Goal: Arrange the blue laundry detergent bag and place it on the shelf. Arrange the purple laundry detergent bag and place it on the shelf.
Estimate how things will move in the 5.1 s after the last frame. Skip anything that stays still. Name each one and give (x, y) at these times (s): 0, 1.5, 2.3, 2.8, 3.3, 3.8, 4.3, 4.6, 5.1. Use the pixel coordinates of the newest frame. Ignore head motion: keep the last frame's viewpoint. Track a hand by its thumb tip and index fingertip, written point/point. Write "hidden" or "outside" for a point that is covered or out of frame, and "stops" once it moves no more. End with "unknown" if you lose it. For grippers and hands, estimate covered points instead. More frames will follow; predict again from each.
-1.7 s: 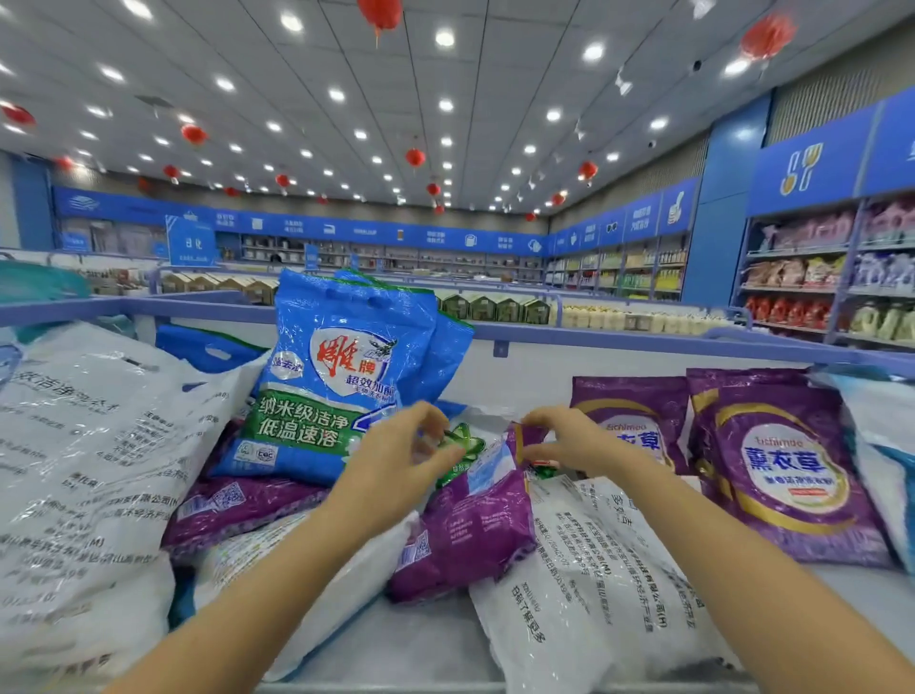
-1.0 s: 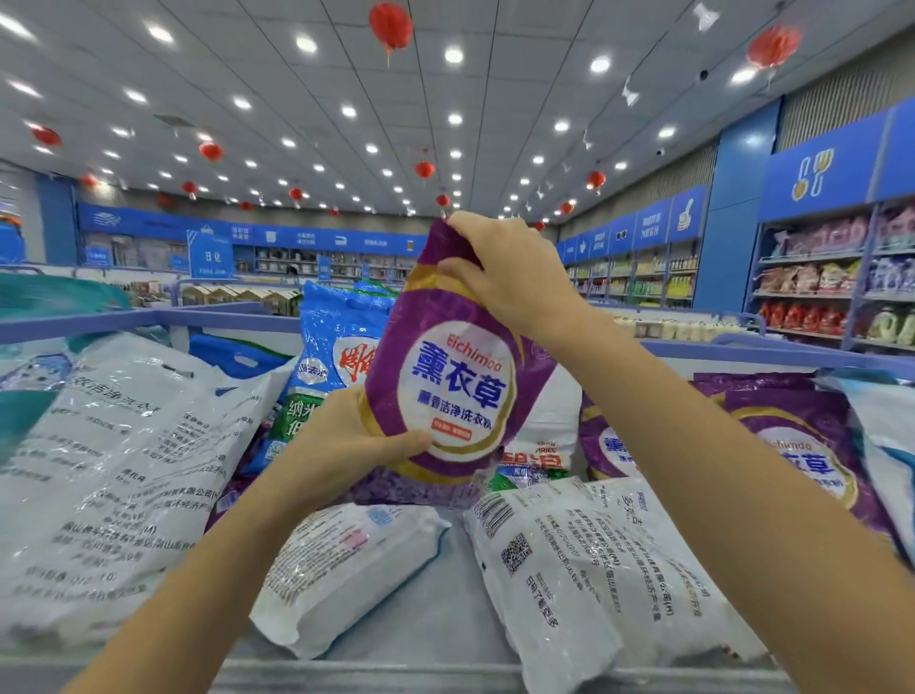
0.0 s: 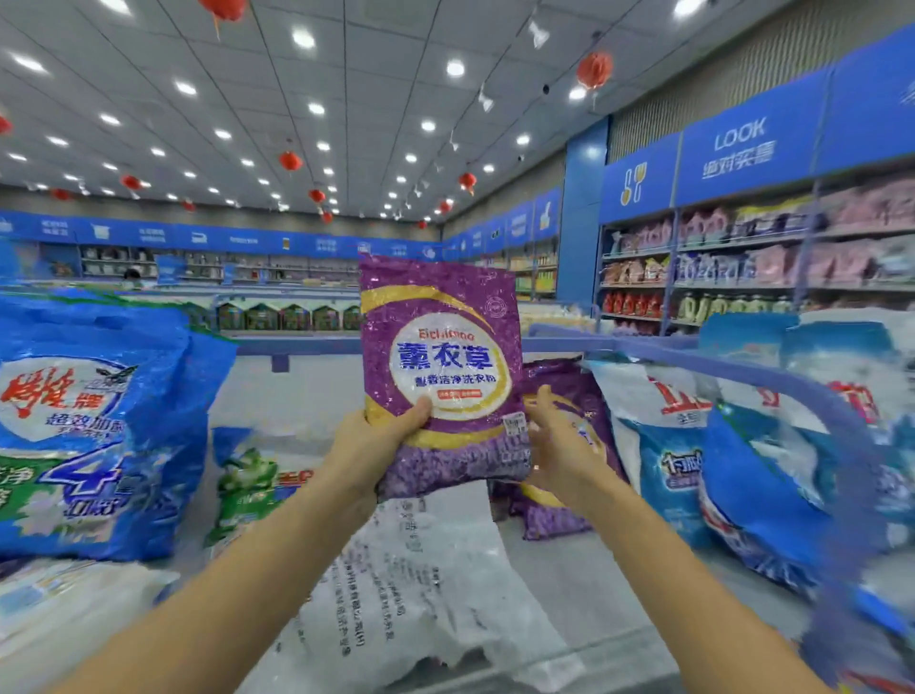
purple lavender detergent bag: (443, 372) (576, 470) (561, 478) stops
white washing powder bag: (407, 587) (407, 587) (389, 578) (319, 496) (194, 418) (321, 485) (332, 469) (325, 462) (359, 411)
left hand: (437, 408)/(426, 401) (551, 487)/(509, 474) (398, 534)/(387, 527) (344, 601)/(243, 480) (92, 480)/(75, 471) (191, 484)/(198, 486) (151, 467)/(191, 472) (220, 596)/(230, 540) (275, 609)/(251, 522)
right hand: (523, 389)/(490, 413) (599, 463)/(599, 422) (457, 620)/(445, 615) (321, 430)/(333, 429) (390, 196)/(381, 223) (410, 425)/(384, 441) (444, 390)/(422, 415) (402, 489)/(398, 449) (432, 528)/(457, 450)

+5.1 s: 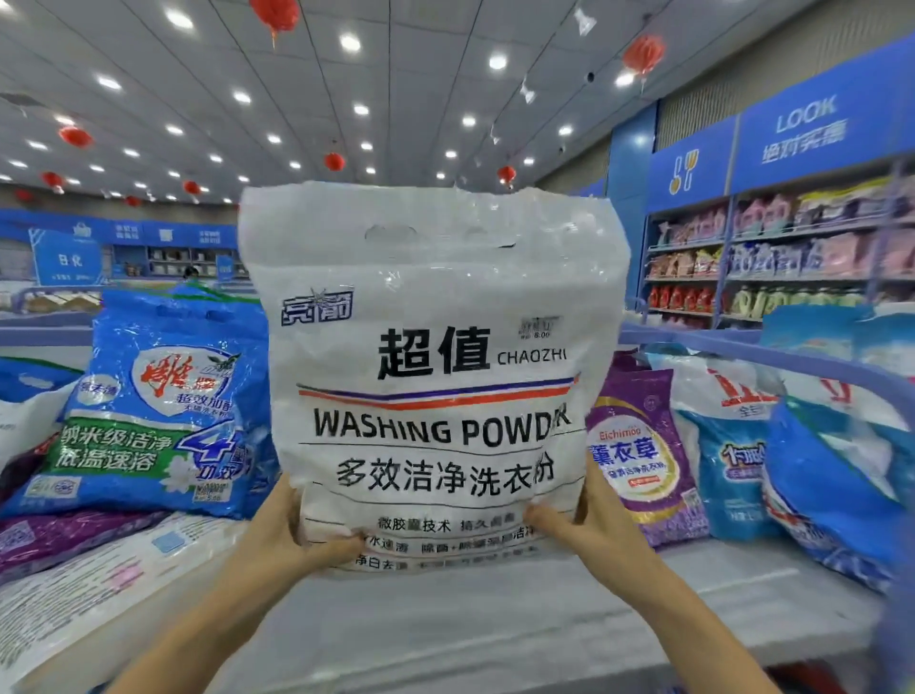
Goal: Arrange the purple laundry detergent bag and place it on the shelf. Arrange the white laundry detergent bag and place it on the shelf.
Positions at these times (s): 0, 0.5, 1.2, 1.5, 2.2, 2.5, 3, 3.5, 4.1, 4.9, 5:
white washing powder bag: (432, 393) (886, 461) outside outside outside outside outside outside outside outside outside
left hand: (375, 558)/(347, 486) outside/(782, 561) outside outside outside outside outside outside outside outside outside
right hand: (511, 496)/(528, 429) outside outside outside outside outside outside outside outside outside outside

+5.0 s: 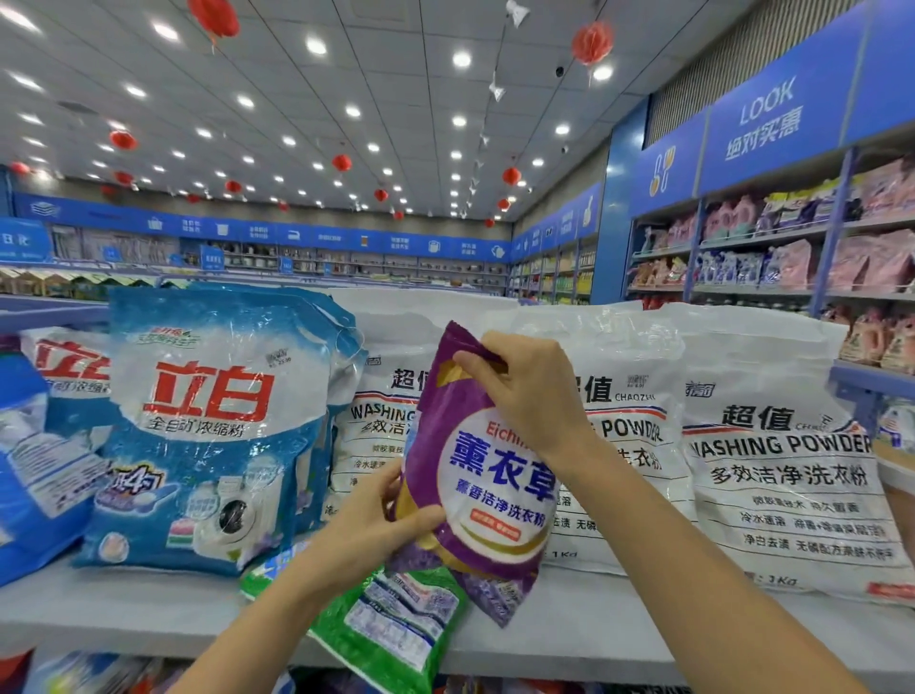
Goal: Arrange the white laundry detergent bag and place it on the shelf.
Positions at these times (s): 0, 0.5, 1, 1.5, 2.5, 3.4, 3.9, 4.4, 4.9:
purple lavender detergent bag: (482, 472) (459, 470) (427, 490) (371, 464) outside outside outside outside outside
left hand: (454, 511)/(445, 468) (424, 497)/(400, 518) (358, 495)/(370, 557) (366, 527)/(353, 505) outside outside outside outside outside
right hand: (452, 353)/(475, 374) (437, 361)/(471, 368) (413, 348)/(439, 367) (372, 325)/(406, 284) outside outside outside outside outside

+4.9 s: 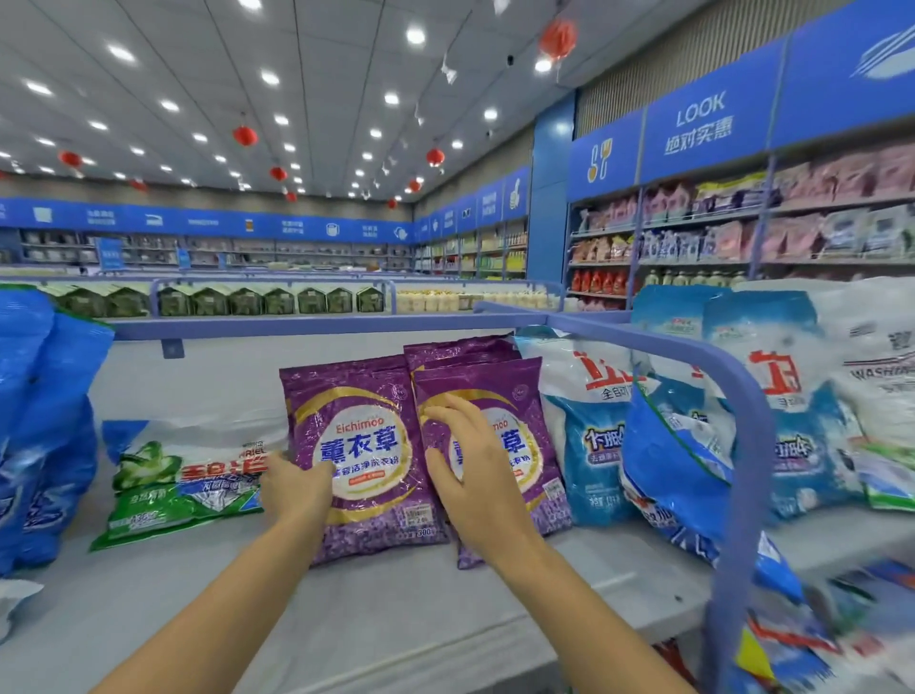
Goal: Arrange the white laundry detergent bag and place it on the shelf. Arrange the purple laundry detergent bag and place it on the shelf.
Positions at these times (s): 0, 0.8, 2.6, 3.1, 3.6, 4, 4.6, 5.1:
purple lavender detergent bag: (360, 461) (406, 481) stops
blue detergent bag with green stripe: (689, 484) (689, 484) (749, 475) (601, 496) (297, 496) (129, 517) outside outside
left hand: (327, 463)/(293, 453) (518, 500)/(549, 496) (706, 548)/(761, 539) (725, 681)/(548, 596) (217, 655)/(185, 633) outside outside outside
right hand: (428, 440)/(420, 404) (785, 484)/(790, 481) (822, 393)/(833, 388) (670, 331)/(666, 372) (350, 275)/(357, 251) (27, 258)/(74, 275) (128, 334)/(154, 346) (56, 384)/(38, 402)

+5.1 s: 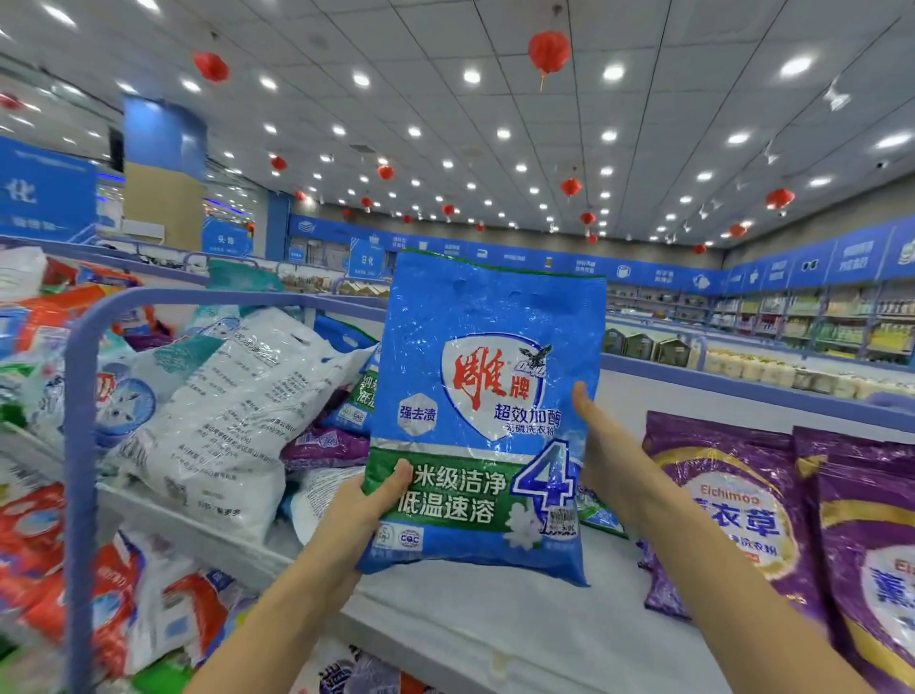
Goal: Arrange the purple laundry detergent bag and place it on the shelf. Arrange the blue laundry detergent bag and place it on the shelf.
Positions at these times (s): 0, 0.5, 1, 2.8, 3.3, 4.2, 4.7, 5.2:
blue detergent bag with green stripe: (486, 418) (410, 345) (392, 382) hidden hidden hidden hidden (389, 381)
left hand: (412, 470)/(427, 475) (353, 379)/(354, 377) (328, 394)/(328, 363) outside unknown
right hand: (566, 387)/(536, 393) (428, 374)/(435, 383) (419, 393)/(448, 399) unknown

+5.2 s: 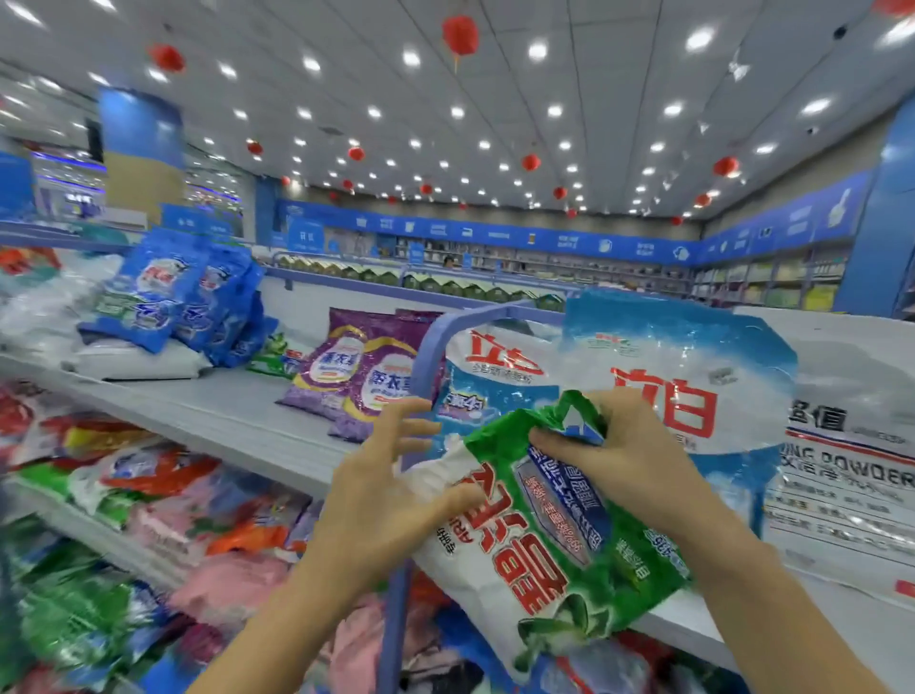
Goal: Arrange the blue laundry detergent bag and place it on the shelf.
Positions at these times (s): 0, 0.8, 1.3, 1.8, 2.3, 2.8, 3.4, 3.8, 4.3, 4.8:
green and white Ariel detergent bag: (550, 532) outside (92, 365) (172, 311) (220, 332) (247, 345) (275, 353) (282, 351) (261, 341) (179, 311)
left hand: (496, 503)/(447, 410) outside (97, 329)/(106, 312) (131, 289)/(148, 298) (206, 295)/(225, 305) (236, 303)/(248, 304) (261, 311)/(267, 315) (262, 302)/(270, 306) (257, 305)/(254, 302) (74, 298)/(66, 285)
right hand: (526, 430)/(549, 447) (17, 372)/(46, 296) (84, 318)/(99, 325) (157, 264)/(169, 277) (246, 289)/(253, 305) (272, 302)/(286, 303) (316, 329)/(318, 338) (327, 331)/(325, 336) (303, 311)/(300, 307) (148, 305)/(139, 307)

